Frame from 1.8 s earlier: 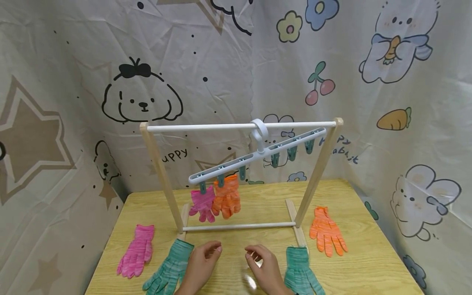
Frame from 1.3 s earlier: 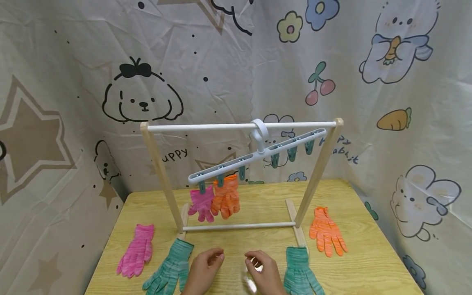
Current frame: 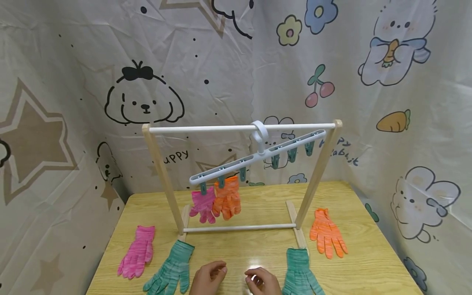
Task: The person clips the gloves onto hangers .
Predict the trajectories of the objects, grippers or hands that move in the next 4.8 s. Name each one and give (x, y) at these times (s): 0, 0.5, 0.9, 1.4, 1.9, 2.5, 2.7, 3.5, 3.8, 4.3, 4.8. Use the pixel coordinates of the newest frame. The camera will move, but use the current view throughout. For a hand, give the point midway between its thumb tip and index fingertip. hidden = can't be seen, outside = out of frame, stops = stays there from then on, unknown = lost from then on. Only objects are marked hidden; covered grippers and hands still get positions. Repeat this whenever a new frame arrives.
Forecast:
left hand: (223, 260) (223, 262) (219, 262) (206, 255) (191, 250) (179, 252) (179, 254) (174, 258) (172, 261) (172, 260) (177, 259)

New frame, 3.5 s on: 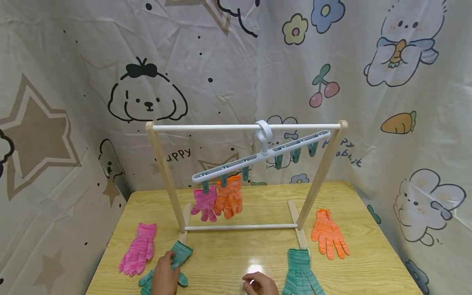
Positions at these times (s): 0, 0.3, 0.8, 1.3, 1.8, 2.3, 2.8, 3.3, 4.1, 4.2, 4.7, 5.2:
green knit glove: (172, 265) (172, 265) (173, 265) (177, 265) (179, 264) (182, 260) (186, 258) (190, 256) (200, 252) (204, 251) (211, 249) (219, 246)
left hand: (175, 256) (174, 259) (173, 258) (178, 257) (179, 255) (181, 251) (184, 248) (188, 247) (200, 242) (202, 240) (210, 237) (218, 234)
right hand: (239, 275) (239, 275) (238, 272) (235, 268) (232, 265) (231, 259) (230, 255) (231, 252) (235, 248) (236, 247) (241, 244) (244, 241)

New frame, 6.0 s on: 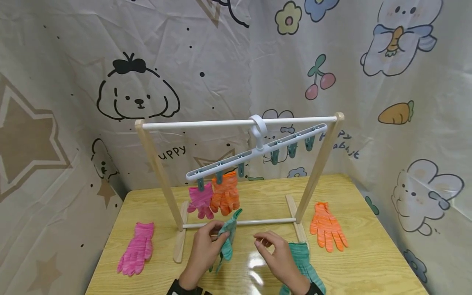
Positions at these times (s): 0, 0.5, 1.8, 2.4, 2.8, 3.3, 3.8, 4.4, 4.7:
green knit glove: (227, 238) (233, 233) (241, 222) (242, 220) (242, 219) (242, 217) (241, 213) stops
left hand: (225, 226) (230, 221) (236, 209) (237, 207) (237, 206) (237, 204) (234, 200) (232, 197) (231, 195)

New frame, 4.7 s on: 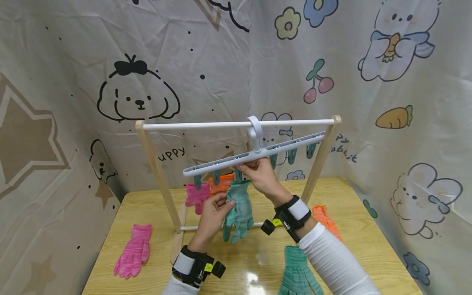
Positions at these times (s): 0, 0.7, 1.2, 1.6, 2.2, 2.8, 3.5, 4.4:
green knit glove: (240, 211) (241, 211) (240, 208) (240, 208) (239, 205) (236, 201) (235, 199) (235, 197)
left hand: (229, 196) (229, 195) (230, 191) (230, 192) (230, 194) (225, 194) (222, 195) (218, 200)
right hand: (233, 161) (232, 161) (230, 160) (231, 160) (231, 161) (232, 162) (232, 162) (240, 167)

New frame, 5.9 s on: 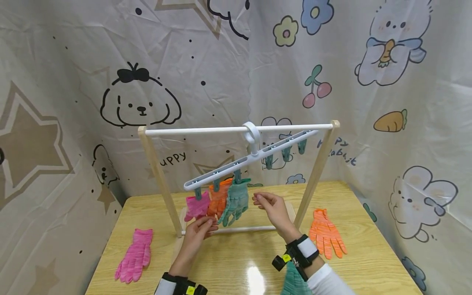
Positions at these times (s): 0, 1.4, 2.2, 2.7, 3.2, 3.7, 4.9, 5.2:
left hand: (210, 216) (212, 232) (217, 241) (219, 248) (223, 254) (224, 257) (228, 262) (229, 264)
right hand: (250, 193) (249, 220) (244, 237) (244, 247) (242, 254) (242, 260) (243, 270) (245, 271)

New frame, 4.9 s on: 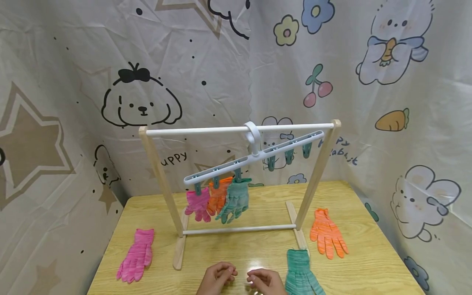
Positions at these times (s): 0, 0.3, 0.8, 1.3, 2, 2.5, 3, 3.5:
left hand: (229, 262) (230, 264) (232, 264) (234, 265) (240, 263) (243, 264) (246, 265) (247, 265)
right hand: (244, 270) (246, 271) (251, 271) (260, 266) (272, 260) (287, 253) (301, 255) (298, 267)

